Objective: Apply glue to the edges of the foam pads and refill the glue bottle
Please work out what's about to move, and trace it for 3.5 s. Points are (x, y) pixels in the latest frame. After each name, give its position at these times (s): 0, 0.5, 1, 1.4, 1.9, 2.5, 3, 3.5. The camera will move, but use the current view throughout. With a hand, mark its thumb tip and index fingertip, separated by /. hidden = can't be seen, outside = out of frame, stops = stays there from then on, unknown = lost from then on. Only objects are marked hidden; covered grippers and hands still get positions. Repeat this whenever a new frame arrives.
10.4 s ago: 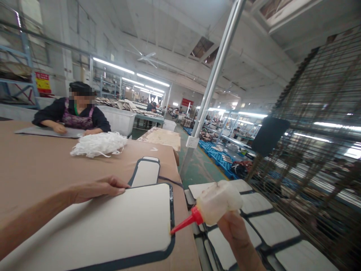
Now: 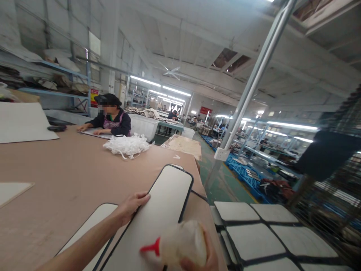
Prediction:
glue squeeze bottle with red nozzle: (180, 244) (179, 242) (177, 241) (175, 239) (175, 227) (187, 202) (240, 237) outside
white foam pad with dark border: (153, 222) (143, 229) (142, 224) (142, 221) (143, 218) (146, 221) (172, 249) outside
left hand: (156, 197)/(156, 199) (150, 198)/(151, 202) (146, 196)/(146, 200) (146, 194)/(145, 197) (146, 193)/(147, 196) (147, 198)/(148, 198) unknown

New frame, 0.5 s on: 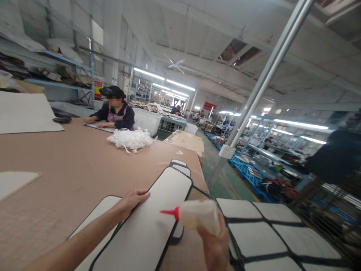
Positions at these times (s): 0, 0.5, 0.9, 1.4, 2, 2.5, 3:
glue squeeze bottle with red nozzle: (184, 241) (182, 239) (180, 238) (179, 226) (192, 200) (248, 240) outside
white foam pad with dark border: (148, 226) (146, 220) (146, 217) (147, 214) (150, 216) (175, 246) outside
left hand: (155, 195)/(155, 198) (151, 193)/(151, 196) (150, 190)/(149, 193) (150, 189)/(151, 192) (152, 194)/(152, 194) unknown

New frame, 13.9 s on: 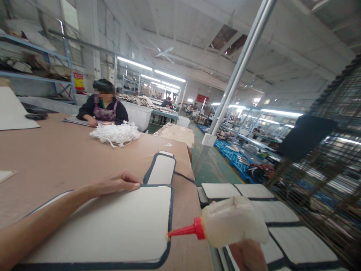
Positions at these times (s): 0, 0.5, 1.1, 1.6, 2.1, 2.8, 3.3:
glue squeeze bottle with red nozzle: (230, 223) (230, 220) (231, 217) (225, 212) (220, 199) (217, 188) (214, 189)
white foam pad with dark border: (102, 227) (105, 223) (109, 222) (124, 211) (134, 209) (133, 207) (136, 204)
left hand: (143, 186)/(139, 197) (141, 183)/(139, 194) (139, 181)/(141, 187) (139, 182)/(142, 186) (139, 183)/(141, 191) (136, 184)/(136, 191) (135, 181)/(137, 189)

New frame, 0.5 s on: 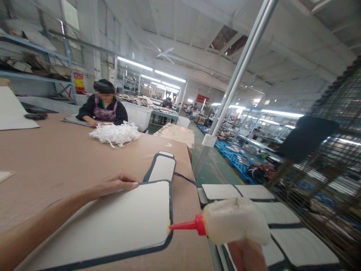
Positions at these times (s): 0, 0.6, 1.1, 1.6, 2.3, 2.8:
glue squeeze bottle with red nozzle: (232, 223) (232, 219) (227, 215) (222, 201) (218, 190) (216, 191)
white foam pad with dark border: (104, 226) (108, 225) (124, 213) (133, 212) (133, 210) (136, 206)
left hand: (141, 185)/(139, 196) (138, 183)/(140, 188) (139, 184)/(142, 187) (139, 185)/(140, 192) (136, 186)/(136, 193) (135, 182)/(137, 191)

